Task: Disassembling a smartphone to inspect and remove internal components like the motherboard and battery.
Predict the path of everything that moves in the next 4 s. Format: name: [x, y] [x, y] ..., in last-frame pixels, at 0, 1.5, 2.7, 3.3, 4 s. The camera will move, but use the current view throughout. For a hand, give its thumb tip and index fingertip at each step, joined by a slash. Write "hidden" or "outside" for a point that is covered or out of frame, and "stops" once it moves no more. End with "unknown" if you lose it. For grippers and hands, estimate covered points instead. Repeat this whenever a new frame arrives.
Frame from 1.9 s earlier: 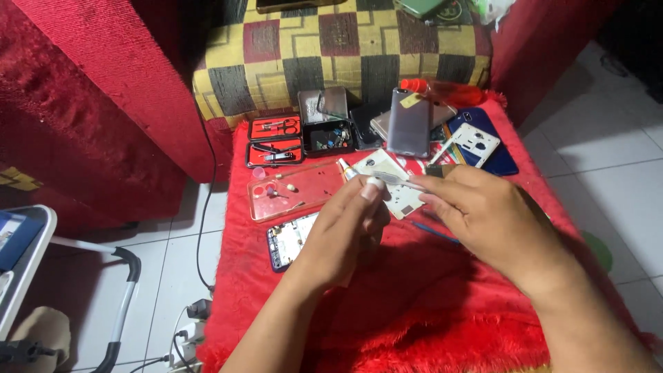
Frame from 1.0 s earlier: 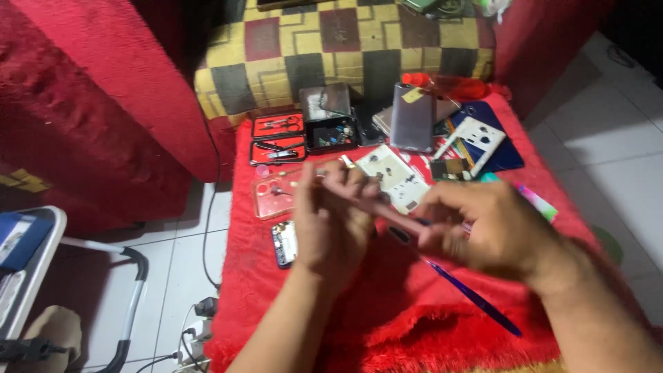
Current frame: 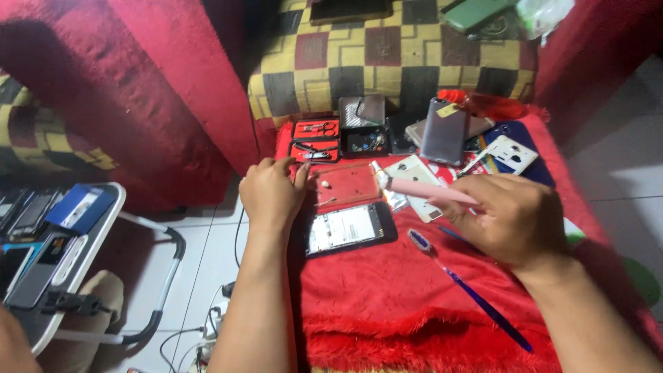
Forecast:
pink pen-shaped rotary tool: [430, 192] [398, 183] [368, 146] [293, 161] [301, 168]
small translucent pink cap: hidden [357, 171] [328, 125] [320, 153] [340, 161]
left hand: [303, 165]/[289, 161] [307, 182]/[306, 171] [336, 148]/[357, 163] [309, 171]/[309, 152] [317, 173]/[323, 156]
right hand: [438, 193]/[457, 194] [426, 197]/[413, 171] [405, 176]/[383, 151] [429, 167]/[432, 173] [448, 166]/[451, 171]

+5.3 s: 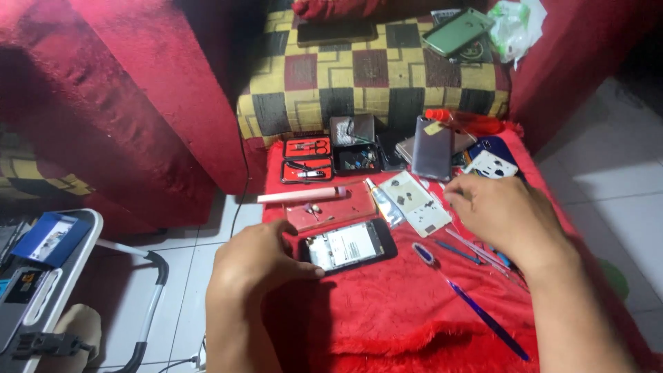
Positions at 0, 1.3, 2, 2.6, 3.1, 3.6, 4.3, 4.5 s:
left hand: [316, 277]/[289, 236] [330, 222]/[333, 217] [345, 221]/[346, 218] [351, 219]/[353, 211] [404, 206]/[389, 176] [382, 190]/[382, 183] [391, 200]/[387, 175] [389, 199]/[386, 179]
right hand: [452, 196]/[454, 192] [447, 195]/[449, 175] [422, 198]/[422, 197] [399, 196]/[398, 190] [408, 187]/[394, 187] [422, 201]/[417, 196] [401, 184]/[389, 188] [398, 182]/[386, 191]

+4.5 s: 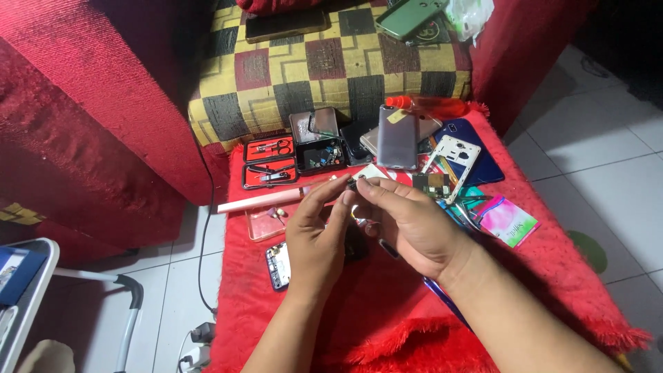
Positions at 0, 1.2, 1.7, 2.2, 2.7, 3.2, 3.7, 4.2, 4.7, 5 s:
purple toothbrush: [438, 292] [438, 270] [374, 183] [399, 184] [394, 189] [438, 241] [424, 261] stops
phone motherboard: [431, 185] [431, 185] [431, 185] [431, 185] [431, 185] [431, 185] [436, 187] [405, 181] [387, 212] [383, 227]
tiny black camera module: [352, 183] [332, 177] [329, 179] [326, 177] [324, 180] [317, 173] [347, 185] [358, 183] [378, 193] [379, 195]
left hand: [353, 197]/[349, 176] [319, 188]/[334, 177] [319, 189]/[335, 182] [316, 188]/[329, 178] [311, 188]/[326, 178] [307, 183]/[318, 172] [340, 192]/[347, 182] [354, 201]/[356, 182] [367, 212]/[372, 197] [381, 215]/[375, 196]
right hand: [360, 179]/[350, 189] [435, 277]/[440, 276] [383, 196]/[365, 167] [406, 193]/[404, 183] [400, 201]/[394, 188] [449, 245]/[436, 240] [437, 206]/[436, 173] [409, 212]/[415, 171] [398, 234]/[388, 193] [386, 210]/[382, 193]

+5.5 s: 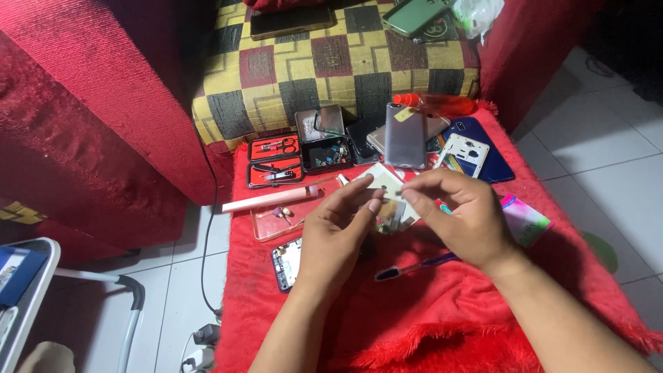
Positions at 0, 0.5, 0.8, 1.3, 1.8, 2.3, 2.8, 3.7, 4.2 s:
phone motherboard: [390, 213] [366, 196] [367, 193] [376, 193] [379, 188] [380, 190] [375, 191] [372, 191] [320, 185]
tiny black camera module: [400, 193] [424, 172] hidden hidden hidden hidden hidden hidden hidden
left hand: [380, 205]/[373, 177] [351, 192]/[337, 169] [357, 196]/[339, 179] [375, 201]/[353, 178] [382, 202]/[359, 175] [387, 206]/[381, 196] [380, 207]/[375, 196] [373, 205]/[369, 196] [332, 188]/[311, 165]
right hand: [409, 199]/[405, 192] [429, 178]/[417, 159] [401, 195]/[401, 177] [392, 198]/[391, 191] [393, 196]/[393, 189] [392, 197]/[396, 191] [391, 198]/[396, 183] [412, 175]/[409, 175] [404, 188]/[400, 185]

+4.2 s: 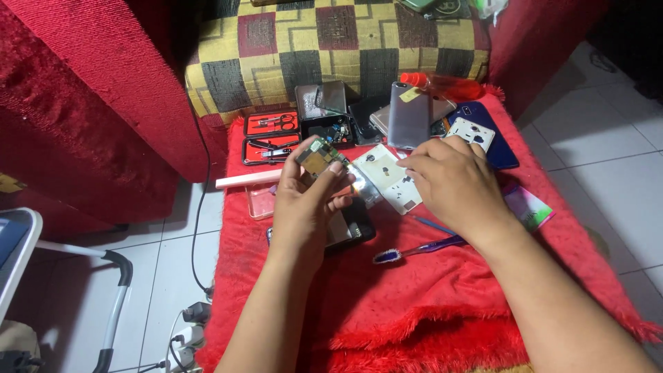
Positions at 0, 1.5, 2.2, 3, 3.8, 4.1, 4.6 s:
phone motherboard: [323, 164] [361, 183] [356, 184] stops
left hand: [336, 166]/[314, 142] [369, 183]/[354, 165] [364, 179]/[361, 169] [369, 177]/[367, 164] [368, 176]/[365, 165] [367, 177]/[361, 168] [362, 176]/[360, 165]
right hand: [410, 171]/[406, 167] [384, 180]/[382, 172] [381, 184]/[380, 174] [381, 176]/[376, 170] [383, 175]/[377, 172] [378, 183]/[373, 175] [378, 186]/[379, 176]

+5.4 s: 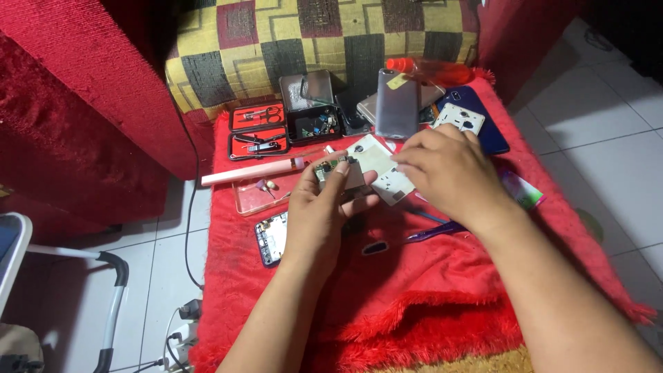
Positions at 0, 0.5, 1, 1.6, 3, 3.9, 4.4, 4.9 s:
phone motherboard: [339, 173] [344, 177] [359, 176] stops
tiny black camera module: [351, 160] [360, 162] [368, 164] hidden hidden hidden hidden hidden
left hand: [342, 168]/[342, 153] [349, 189]/[334, 155] [358, 181]/[353, 152] [360, 184]/[356, 153] [361, 179]/[359, 160] [369, 186]/[368, 157] [369, 185]/[370, 172] [362, 179]/[362, 165]
right hand: [405, 169]/[400, 161] [406, 148]/[404, 143] [401, 166]/[394, 152] [388, 181]/[389, 167] [383, 183]/[378, 169] [383, 183]/[379, 169] [386, 187]/[384, 173] [382, 190]/[375, 158]

